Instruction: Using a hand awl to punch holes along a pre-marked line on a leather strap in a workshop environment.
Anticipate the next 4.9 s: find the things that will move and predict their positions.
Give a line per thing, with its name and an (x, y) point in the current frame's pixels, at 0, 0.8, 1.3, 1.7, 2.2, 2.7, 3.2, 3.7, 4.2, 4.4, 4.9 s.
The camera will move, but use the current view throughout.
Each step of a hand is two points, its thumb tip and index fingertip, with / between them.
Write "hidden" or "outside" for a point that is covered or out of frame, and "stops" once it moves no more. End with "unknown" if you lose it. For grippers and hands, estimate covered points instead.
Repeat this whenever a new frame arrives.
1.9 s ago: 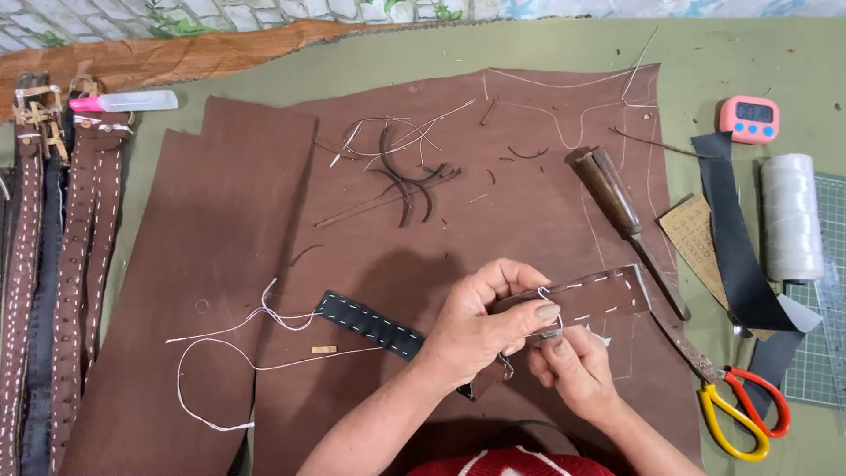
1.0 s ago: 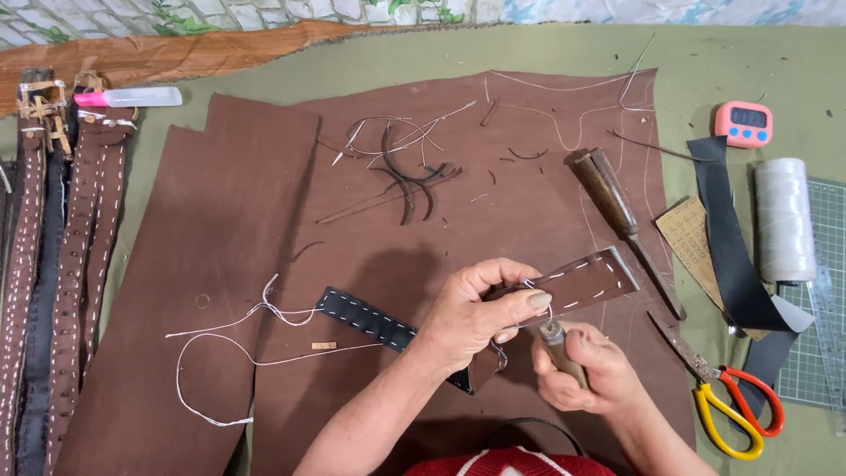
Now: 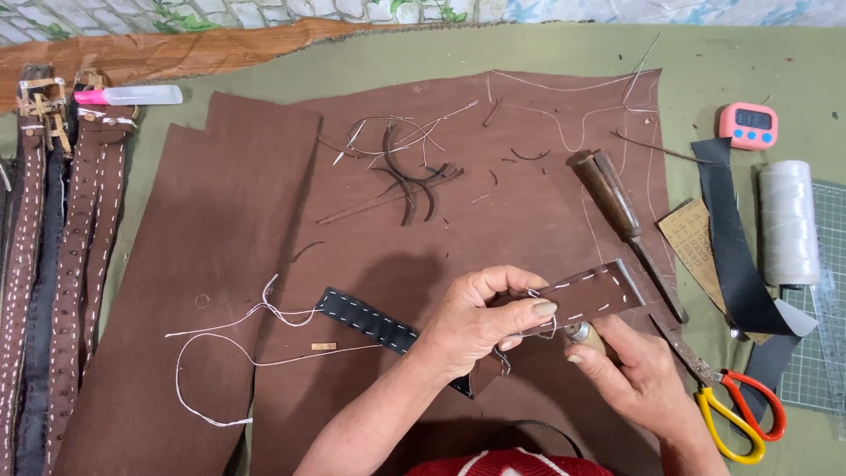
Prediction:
brown and black leather strap with white stitching: (566, 299) (424, 231) (535, 268) (550, 277) (567, 307) (561, 293) (518, 266) (502, 257) (495, 246) stops
awl with light wooden handle: (583, 335) (611, 335) (695, 277) (687, 281) (654, 312) (668, 340) (592, 225) (578, 234) (572, 238) (567, 239) (555, 251)
left hand: (549, 309)/(550, 298) (431, 236)/(419, 215) (549, 284)/(530, 226) (538, 276)/(531, 272) (551, 293)/(557, 302) (536, 288)/(540, 283) (518, 261)/(516, 251) (501, 244)/(498, 235) (491, 238)/(486, 225) (492, 238)/(488, 225) (485, 235)/(483, 222)
right hand: (576, 354)/(577, 345) (606, 355)/(618, 357) (643, 290)/(657, 278) (611, 300)/(642, 292) (600, 320)/(625, 307) (599, 355)/(657, 321) (558, 236)/(578, 233) (579, 236)/(578, 220) (575, 243)/(574, 213) (571, 243)/(570, 213) (551, 253)/(544, 236)

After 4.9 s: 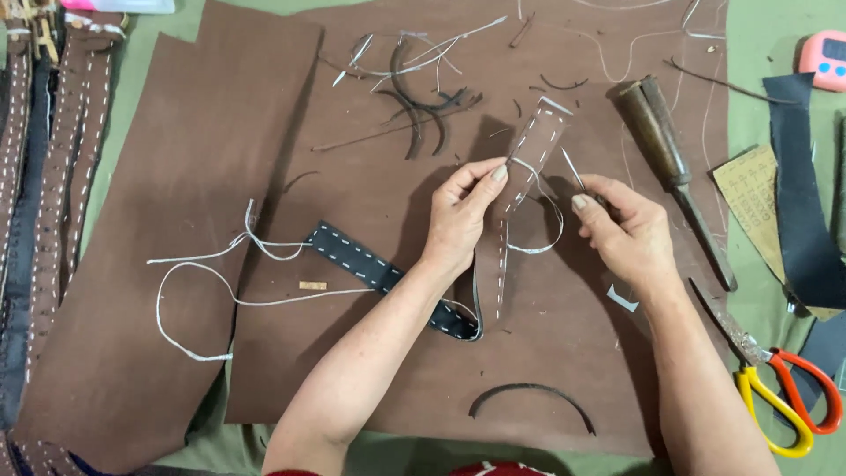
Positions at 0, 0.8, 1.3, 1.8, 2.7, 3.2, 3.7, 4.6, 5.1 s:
brown and black leather strap with white stitching: (516, 185) (545, 213) (554, 219) (562, 243) (590, 265) (590, 254) (574, 243) (534, 225) (535, 227)
awl with light wooden handle: (590, 198) (576, 221) (579, 224) (593, 239) hidden hidden hidden (521, 327) (521, 327)
left hand: (507, 169)/(505, 156) (538, 193)/(537, 176) (550, 200)/(550, 181) (562, 214)/(561, 202) (600, 238)/(602, 234) (595, 232)/(602, 238) (578, 230)/(575, 223) (530, 193)/(535, 191) (541, 192)/(539, 184)
right hand: (583, 202)/(577, 181) (566, 222)/(562, 207) (568, 223)/(568, 206) (561, 227)/(559, 205) (628, 193)/(597, 203) (613, 192)/(585, 213) (612, 209)/(578, 239) (649, 295)/(630, 291) unknown

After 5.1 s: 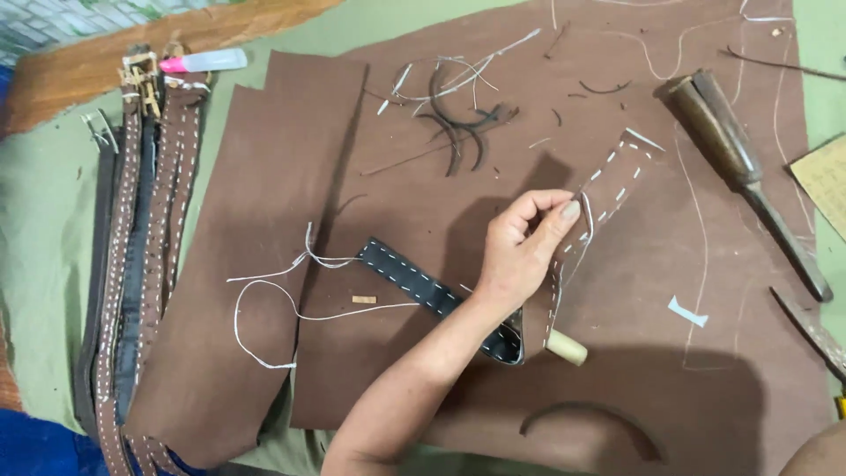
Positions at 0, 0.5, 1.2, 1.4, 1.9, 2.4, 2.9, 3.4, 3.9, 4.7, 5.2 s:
brown and black leather strap with white stitching: (574, 241) (573, 236) (574, 231) (579, 237) (517, 225) (537, 228) (578, 241) (625, 267) (629, 281) (626, 277) (617, 276)
awl with light wooden handle: (563, 346) (563, 346) (572, 351) (673, 325) (582, 197) (579, 219) (625, 233) hidden hidden hidden hidden
left hand: (578, 204)/(576, 195) (567, 209)/(569, 199) (564, 208)/(571, 200) (575, 214)/(584, 208) (509, 199)/(511, 185) (539, 199)/(538, 182) (577, 225)/(579, 210) (618, 249)/(625, 227) (636, 251)/(645, 230) (632, 258)/(629, 236) (625, 253)/(623, 237)

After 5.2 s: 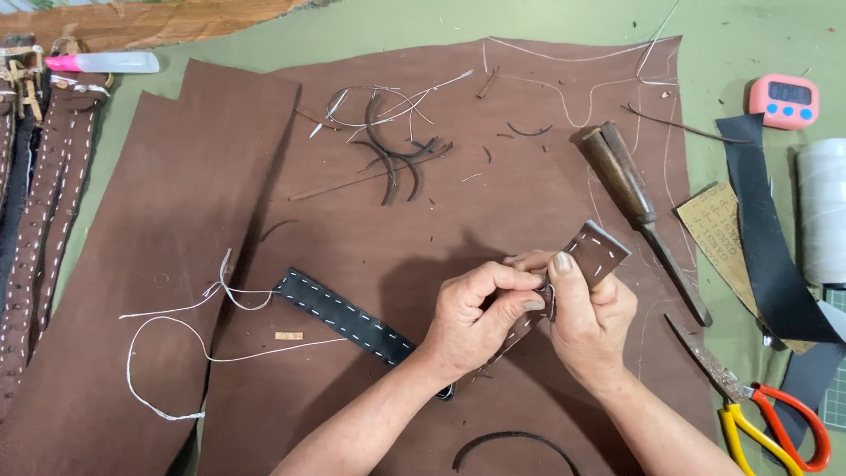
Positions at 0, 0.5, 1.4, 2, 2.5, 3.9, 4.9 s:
brown and black leather strap with white stitching: (535, 315) (536, 319) (534, 315) (521, 316) (477, 279) (478, 284) (524, 311)
left hand: (542, 293)/(540, 277) (553, 291)/(553, 277) (544, 292)/(544, 274) (522, 297)/(520, 280) (466, 260)/(465, 252) (480, 259)/(477, 248) (519, 291)/(520, 298)
right hand: (557, 255)/(526, 267) (563, 247)/(528, 261) (562, 245)/(531, 274) (541, 253)/(525, 297) (842, 154)/(845, 100) (517, 270)/(521, 258) (531, 252)/(493, 256)

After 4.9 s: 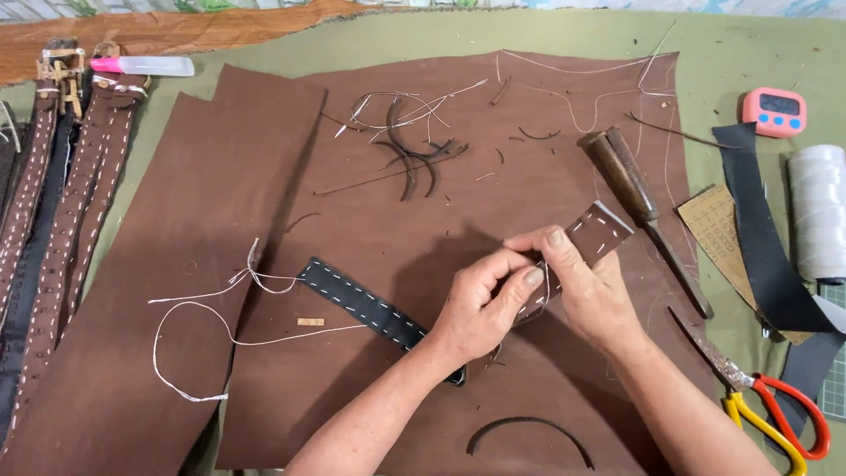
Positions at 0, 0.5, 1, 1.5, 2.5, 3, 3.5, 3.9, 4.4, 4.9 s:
brown and black leather strap with white stitching: (541, 290) (542, 297) (521, 278) (512, 253) (518, 279) (515, 289) (499, 294) (508, 287) (515, 287) (516, 295)
awl with light wooden handle: hidden hidden hidden (538, 270) (550, 302) (543, 319) (525, 308) (530, 291) (545, 316) (548, 316)
left hand: (535, 272)/(536, 279) (547, 277)/(544, 297) (514, 257)/(524, 273) (521, 267)/(494, 249) (498, 250)/(499, 245) (485, 244)/(486, 246) (483, 255)/(484, 255) (500, 254)/(499, 252) (502, 258)/(495, 258) (512, 274)/(521, 249)
right hand: (548, 233)/(511, 240) (550, 243)/(525, 260) (551, 261)/(510, 263) (540, 270)/(525, 278) (556, 272)/(542, 301) (540, 287)/(529, 327) (527, 300)/(523, 324) (537, 277)/(525, 308) (543, 283)/(532, 318) (547, 289)/(536, 320)

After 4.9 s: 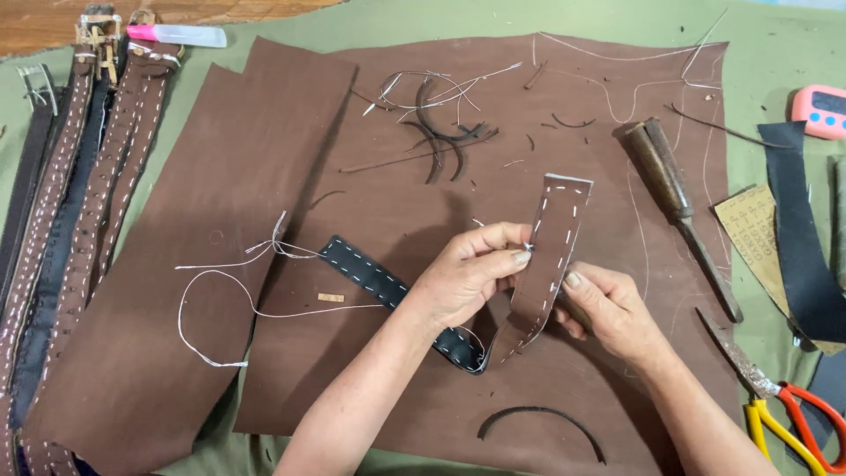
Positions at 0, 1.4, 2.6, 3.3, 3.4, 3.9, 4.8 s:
brown and black leather strap with white stitching: (538, 278) (536, 274) (522, 254) (524, 262) (524, 261) (528, 270) (547, 265)
awl with light wooden handle: (568, 303) (574, 308) (568, 271) (568, 271) (568, 271) (561, 266) (584, 275)
left hand: (536, 257)/(546, 232) (529, 259)/(539, 244) (517, 233)/(510, 219) (514, 234)/(509, 220) (514, 236)/(507, 219) (520, 241)/(519, 224) (528, 246)/(528, 239)

